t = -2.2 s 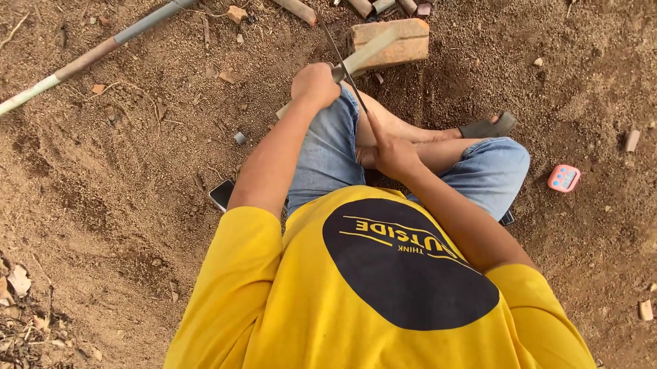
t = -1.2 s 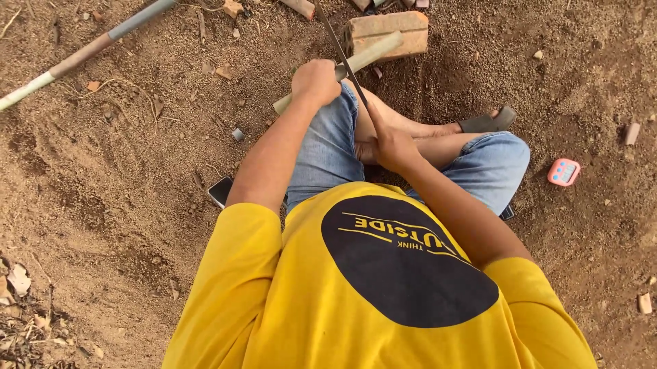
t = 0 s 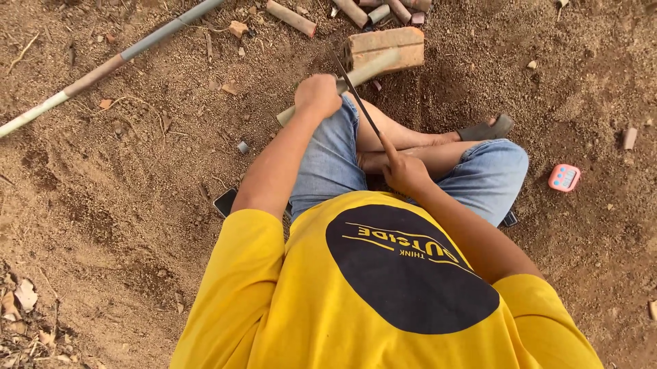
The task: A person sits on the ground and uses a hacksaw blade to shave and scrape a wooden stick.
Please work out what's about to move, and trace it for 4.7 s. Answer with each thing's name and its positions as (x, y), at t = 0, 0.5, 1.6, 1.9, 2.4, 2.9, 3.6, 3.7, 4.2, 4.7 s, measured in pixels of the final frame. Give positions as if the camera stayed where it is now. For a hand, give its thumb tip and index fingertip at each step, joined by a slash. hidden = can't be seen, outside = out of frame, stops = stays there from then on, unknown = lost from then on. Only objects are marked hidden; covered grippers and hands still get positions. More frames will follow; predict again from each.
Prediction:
pale gray-green stick: (340, 86) (340, 88) (339, 86) (340, 90) (336, 87) (336, 81) (334, 77) (332, 77) (333, 72) (333, 79)
long dark hacksaw blade: (362, 106) (372, 121) (348, 82) (366, 109) (365, 115) (357, 93) (386, 78) (380, 98) (362, 107) (351, 87)
right hand: (384, 166)/(382, 129) (393, 177)/(394, 143) (373, 159)/(372, 117) (386, 173)/(387, 134) (389, 179)/(390, 141) (384, 152)/(384, 115) (397, 147)/(395, 132) (396, 145)/(398, 134) (395, 158)/(393, 127) (388, 156)/(379, 119)

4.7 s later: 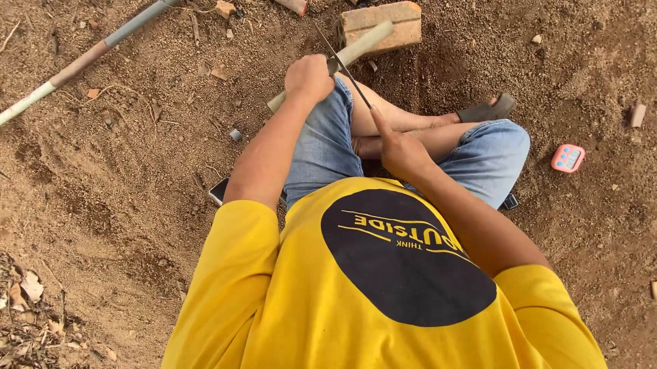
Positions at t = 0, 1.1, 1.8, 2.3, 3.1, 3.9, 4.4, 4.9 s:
long dark hacksaw blade: (349, 75) (355, 83) (348, 70) (358, 90) (345, 66) (336, 58) (347, 72) (369, 104)
left hand: (322, 76)/(322, 77) (325, 81)/(326, 81) (326, 77)/(325, 79) (331, 81)/(326, 78) (326, 79)/(327, 80) (326, 80)/(324, 81) (328, 82)/(326, 83) (330, 87)/(327, 84)
right hand: (388, 146)/(379, 107) (391, 149)/(383, 113) (381, 149)/(379, 107) (382, 161)/(383, 120) (376, 143)/(375, 101) (367, 137)/(366, 94) (378, 149)/(377, 107) (392, 164)/(391, 126)

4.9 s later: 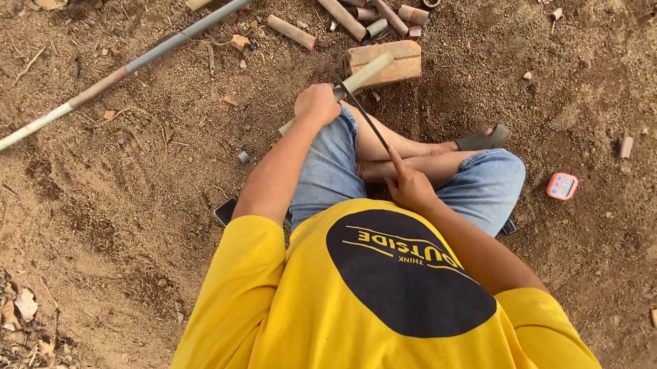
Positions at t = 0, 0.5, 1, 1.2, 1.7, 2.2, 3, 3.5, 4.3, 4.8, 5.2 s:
long dark hacksaw blade: (369, 122) (359, 113) (341, 86) (357, 108) (344, 88) (336, 73) (353, 103) (341, 87) (349, 96) (337, 77) (353, 101)
right hand: (390, 180)/(390, 144) (380, 178)/(381, 138) (362, 159)/(365, 118) (378, 174)/(380, 132) (370, 162)/(371, 122) (360, 151)/(365, 109) (381, 166)/(377, 131) (358, 154)/(359, 114) (372, 163)/(374, 126) (362, 144)/(360, 109) (380, 154)/(382, 123)

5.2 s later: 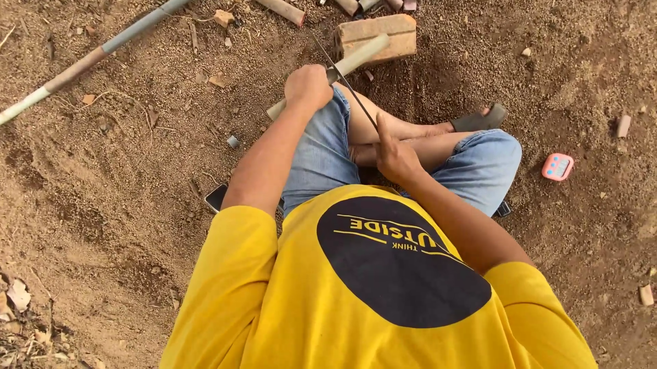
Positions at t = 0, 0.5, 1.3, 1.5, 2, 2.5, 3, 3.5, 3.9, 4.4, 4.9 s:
pale gray-green stick: (328, 76) (326, 71) (326, 77) (327, 72) (302, 40) (323, 45) (335, 39) (341, 52) (340, 69) (346, 81) (346, 75)
long dark hacksaw blade: (351, 90) (354, 93) (345, 84) (333, 66) (440, 80) (426, 76) (425, 74) (394, 73) (365, 71) (369, 94) (367, 88)
left hand: (322, 85)/(320, 84) (321, 82)/(321, 83) (319, 83)/(319, 84) (320, 82)/(319, 84) (289, 28)/(315, 59) (313, 34)/(338, 37) (337, 38)/(345, 30) (335, 65)/(327, 57) (340, 84)/(329, 78) (341, 93)/(340, 92) (340, 89)/(338, 88)
right hand: (379, 145)/(381, 113) (385, 150)/(386, 130) (378, 142)/(379, 122) (364, 131)/(366, 113) (429, 152)/(433, 136) (423, 148)/(428, 131) (420, 148)/(427, 133) (411, 141)/(416, 120) (398, 136)/(398, 107) (403, 152)/(403, 124) (402, 147)/(400, 121)

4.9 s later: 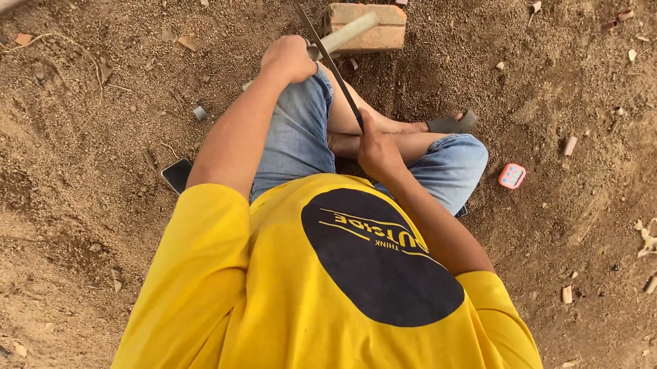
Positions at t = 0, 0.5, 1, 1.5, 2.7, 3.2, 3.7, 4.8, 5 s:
long dark hacksaw blade: (334, 70) (333, 63) (337, 69) (326, 53) (338, 69) (352, 62) (339, 65) (345, 69) (341, 63)
left hand: (304, 67)/(302, 65) (306, 65)/(303, 64) (306, 63)/(302, 64) (306, 68)/(303, 66) (312, 68)/(305, 65) (318, 61)/(306, 58) (315, 60)/(306, 49) (305, 55)/(306, 53) (306, 55)/(304, 53)
right hand: (365, 137)/(365, 109) (364, 131)/(366, 102) (369, 132)/(370, 105) (358, 123)/(360, 92) (364, 130)/(364, 101) (370, 125)/(370, 108) (367, 128)/(365, 110) (373, 137)/(372, 105) (370, 136)/(367, 100)

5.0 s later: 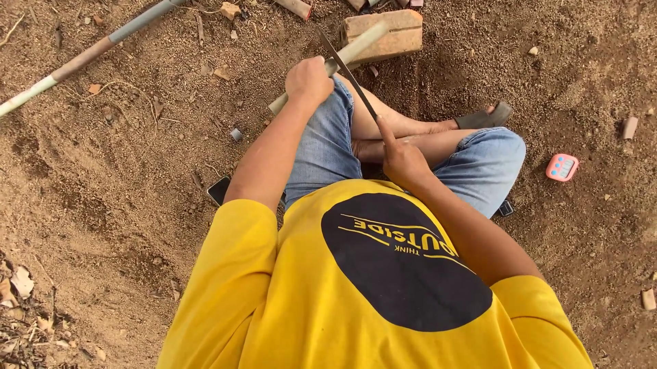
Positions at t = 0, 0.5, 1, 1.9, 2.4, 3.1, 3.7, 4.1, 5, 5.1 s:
long dark hacksaw blade: (354, 83) (357, 90) (342, 72) (351, 85) (363, 102) (357, 105) (362, 107) (345, 79) (356, 94) (348, 84)
right hand: (388, 150)/(382, 116) (394, 156)/(387, 121) (373, 149)/(373, 108) (387, 149)/(387, 119) (395, 152)/(392, 123) (386, 153)/(382, 127) (393, 158)/(385, 132) (379, 137)/(372, 108) (389, 153)/(387, 125) (383, 146)/(383, 117)

